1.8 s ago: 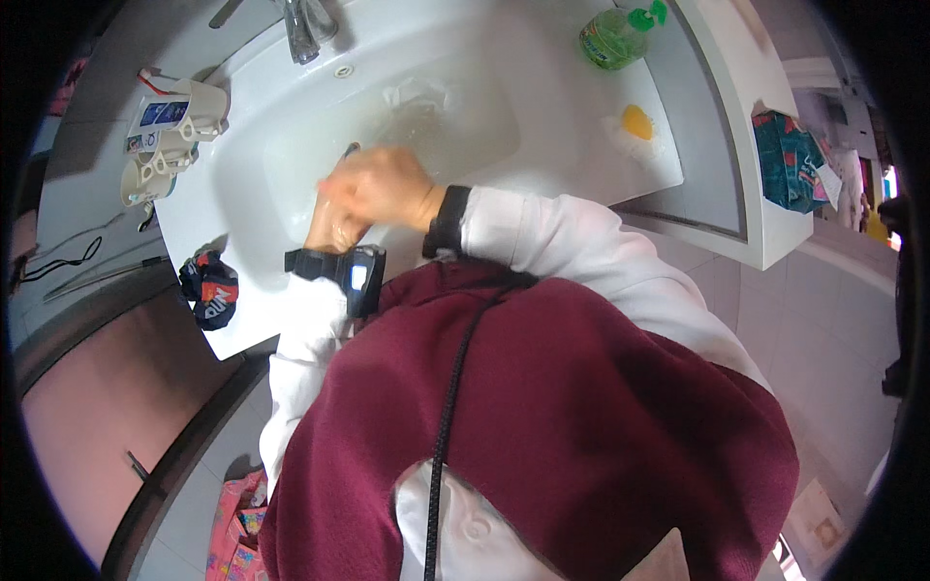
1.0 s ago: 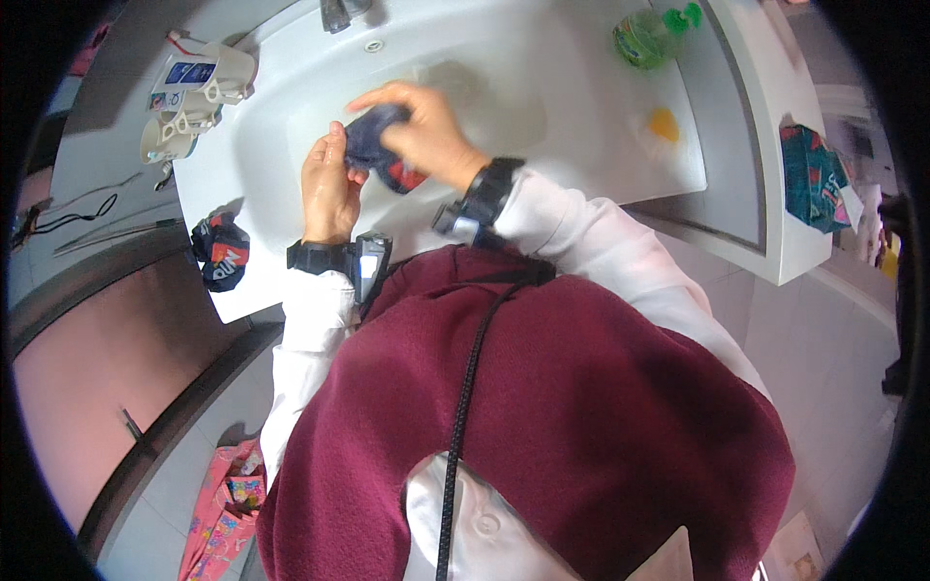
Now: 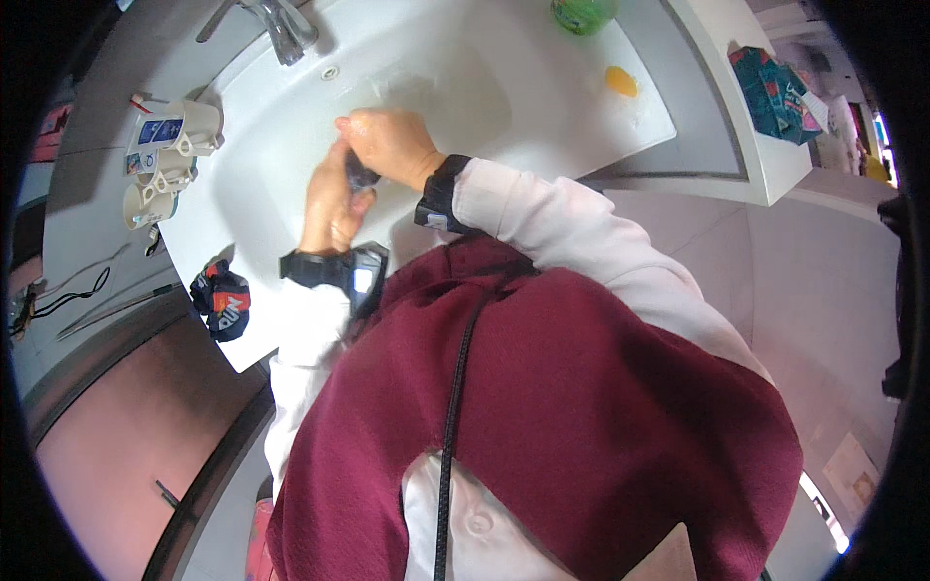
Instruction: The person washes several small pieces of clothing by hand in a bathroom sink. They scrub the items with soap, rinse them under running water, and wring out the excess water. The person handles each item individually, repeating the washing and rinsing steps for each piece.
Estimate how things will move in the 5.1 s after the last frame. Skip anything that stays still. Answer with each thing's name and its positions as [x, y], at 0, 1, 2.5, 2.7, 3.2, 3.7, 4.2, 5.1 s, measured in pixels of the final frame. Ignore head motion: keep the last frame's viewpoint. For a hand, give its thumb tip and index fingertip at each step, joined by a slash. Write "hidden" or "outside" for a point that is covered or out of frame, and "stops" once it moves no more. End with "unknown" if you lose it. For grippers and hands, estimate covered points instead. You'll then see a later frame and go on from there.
navy sock with red band: [359, 170] [382, 195] [360, 179] [388, 156] [353, 182] [353, 150] [358, 196] [361, 151]
left hand: [337, 141]/[358, 139] [343, 139]/[372, 139] [325, 135]/[353, 150] [329, 135]/[364, 143] [347, 156]/[355, 164] [323, 153]/[332, 147] [342, 147]/[364, 149] [333, 145]/[353, 157]
right hand: [338, 130]/[353, 137] [323, 162]/[351, 163] [340, 158]/[352, 150] [329, 192]/[328, 179] [354, 161]/[373, 156] [362, 133]/[354, 130] [328, 155]/[340, 151] [371, 128]/[359, 120]

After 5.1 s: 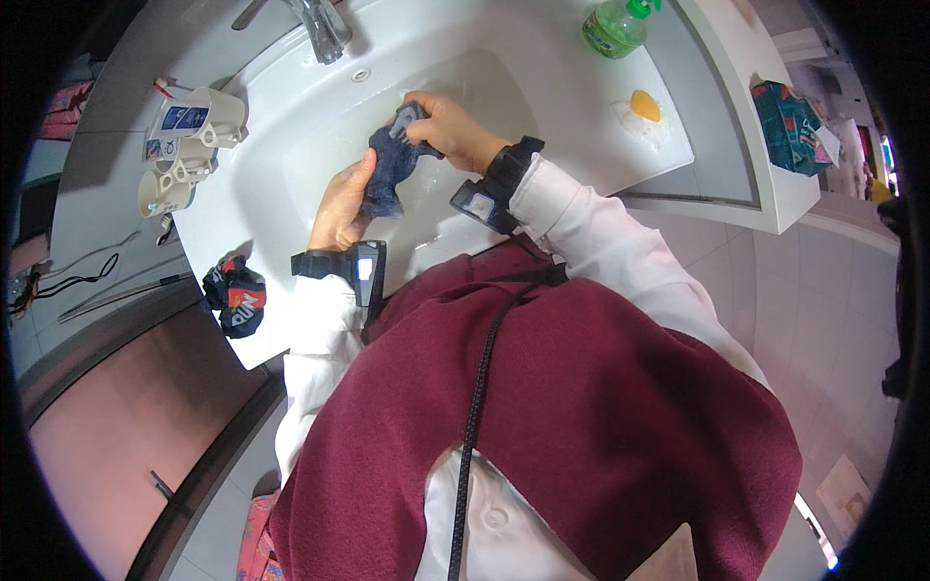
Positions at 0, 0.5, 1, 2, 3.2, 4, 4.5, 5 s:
navy sock with red band: [392, 157] [408, 203] [397, 190] [392, 193] [400, 155] [396, 193] [403, 174] [386, 155]
left hand: [365, 148]/[383, 162] [387, 165]/[399, 160] [360, 149]/[400, 162] [383, 170]/[391, 170] [369, 166]/[372, 163] [386, 162]/[398, 169] [389, 152]/[404, 165] [349, 144]/[362, 144]
right hand: [405, 135]/[394, 126] [363, 160]/[375, 162] [378, 171]/[388, 152] [362, 181]/[372, 174] [423, 153]/[420, 139] [369, 171]/[375, 166] [385, 141]/[397, 139] [402, 157]/[407, 153]

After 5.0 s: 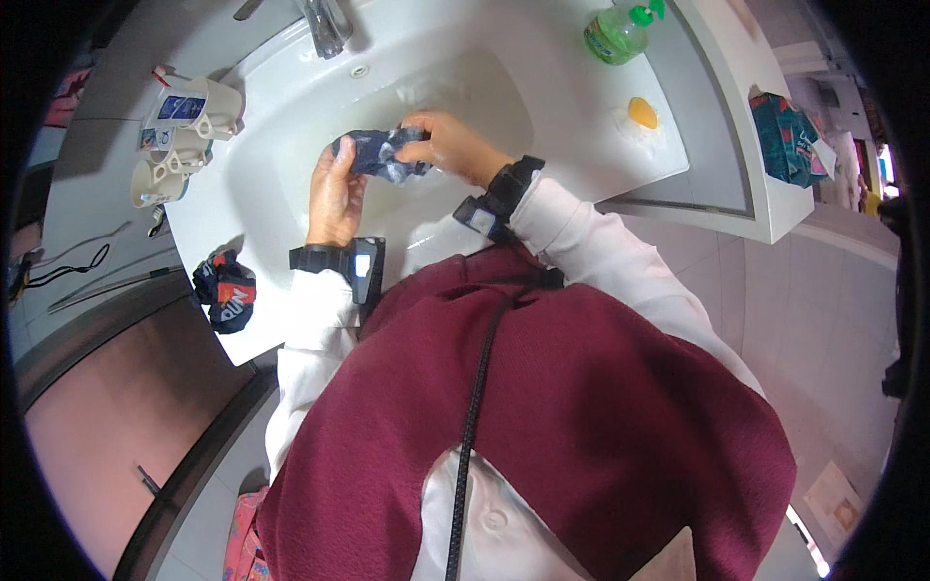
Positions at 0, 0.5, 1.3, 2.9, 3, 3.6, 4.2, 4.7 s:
navy sock with red band: [382, 153] [381, 182] [382, 175] [368, 182] [368, 182] [389, 160] [361, 168] [379, 186]
left hand: [345, 140]/[358, 141] [359, 147]/[380, 152] [335, 142]/[360, 144] [292, 151]/[333, 151] [294, 149]/[328, 152] [367, 149]/[378, 154] [365, 157]/[366, 141] [355, 156]/[374, 150]
right hand: [398, 155]/[403, 151] [360, 152]/[376, 161] [384, 162]/[375, 150] [415, 207]/[423, 195] [416, 199]/[423, 192] [394, 175]/[395, 135] [366, 188]/[358, 165] [361, 157]/[370, 164]

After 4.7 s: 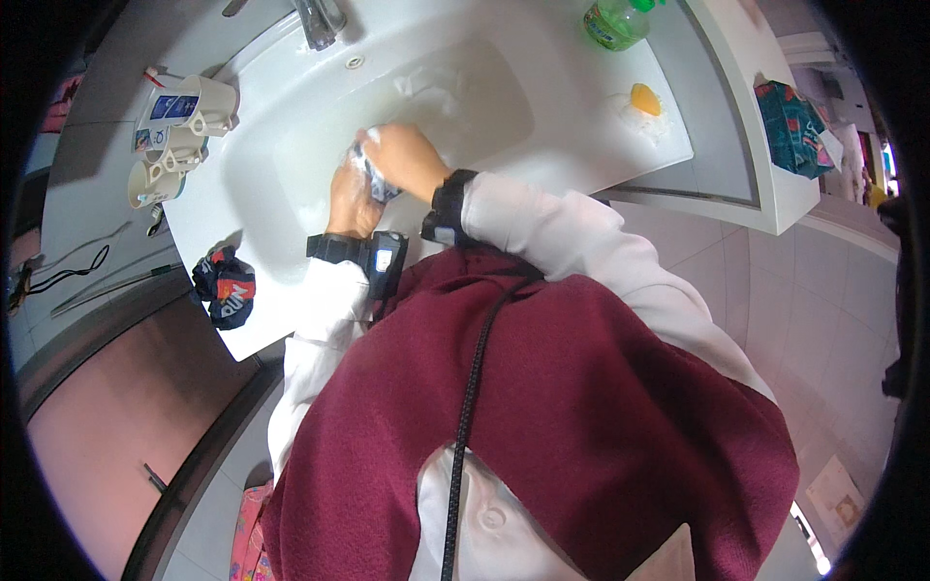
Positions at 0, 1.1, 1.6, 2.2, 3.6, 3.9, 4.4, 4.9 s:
navy sock with red band: [376, 177] [373, 188] [376, 181] [393, 164] [418, 166] [419, 174] [393, 197] [485, 165]
left hand: [351, 147]/[370, 140] [344, 152]/[364, 150] [362, 151]/[371, 139] [372, 135]/[394, 143] [374, 188]/[369, 189] [400, 182]/[401, 169] [398, 170]/[400, 181] [377, 192]/[376, 195]
right hand: [357, 149]/[367, 155] [345, 150]/[361, 155] [350, 147]/[355, 143] [374, 111]/[377, 112] [453, 142]/[451, 135] [443, 157]/[438, 155] [408, 202]/[396, 187] [502, 183]/[514, 180]

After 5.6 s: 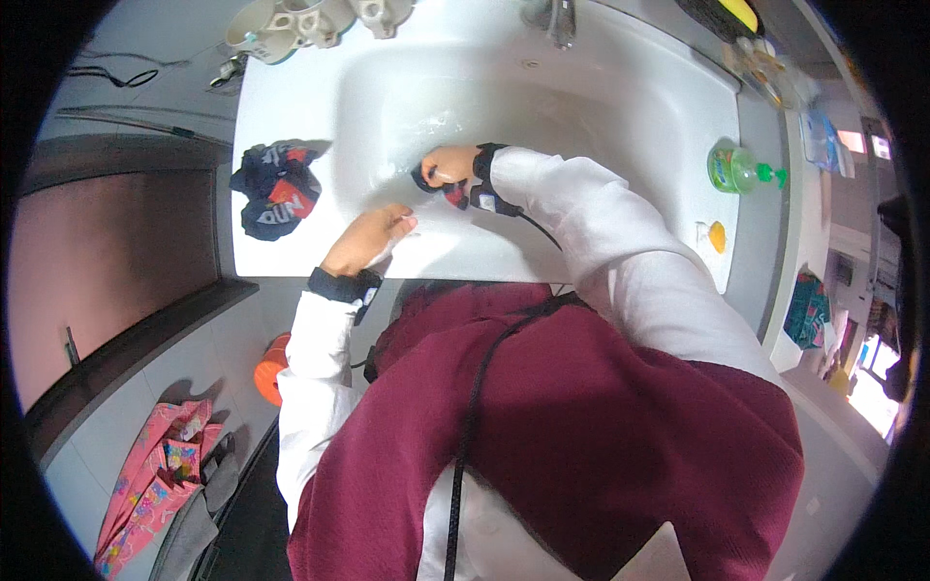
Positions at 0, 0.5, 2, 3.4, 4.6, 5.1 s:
navy sock with red band: [440, 183] [407, 194] [500, 152] [476, 141] [511, 149] [539, 133]
left hand: [412, 220]/[403, 216] [391, 194]/[395, 176] [476, 153]/[486, 150] [479, 141]/[460, 133] [500, 153]/[493, 131] [543, 121]/[535, 120]
right hand: [429, 191]/[426, 185] [421, 221]/[406, 219] [509, 159]/[503, 156] [487, 161]/[486, 152] [529, 158]/[523, 157] [556, 126]/[530, 119]

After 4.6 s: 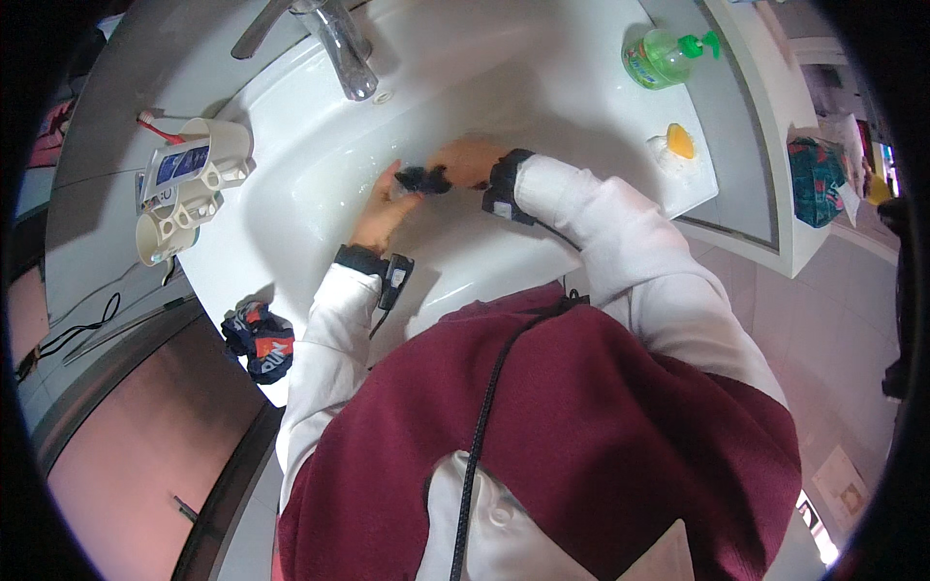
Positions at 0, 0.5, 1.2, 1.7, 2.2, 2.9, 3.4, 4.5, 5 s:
navy sock with red band: [423, 180] [412, 179] [419, 214] [327, 247] [256, 323] [244, 325] stops
white sock: hidden hidden hidden [403, 204] [386, 221] [427, 201] [427, 221] [396, 240] [402, 217]
left hand: [414, 192]/[401, 169] [409, 168]/[405, 168] [403, 174]/[416, 197] [293, 209]/[309, 217] [235, 321]/[216, 312] [323, 256]/[302, 236] [381, 217]/[392, 208] [386, 237]/[404, 229] [354, 273]/[357, 249]
right hand: [445, 177]/[440, 177] [430, 155]/[409, 157] [418, 245]/[429, 250] [438, 205]/[423, 169] [428, 228]/[409, 214] [395, 167]/[405, 180] [413, 213]/[391, 204] [414, 182]/[406, 192] [451, 146]/[429, 135]

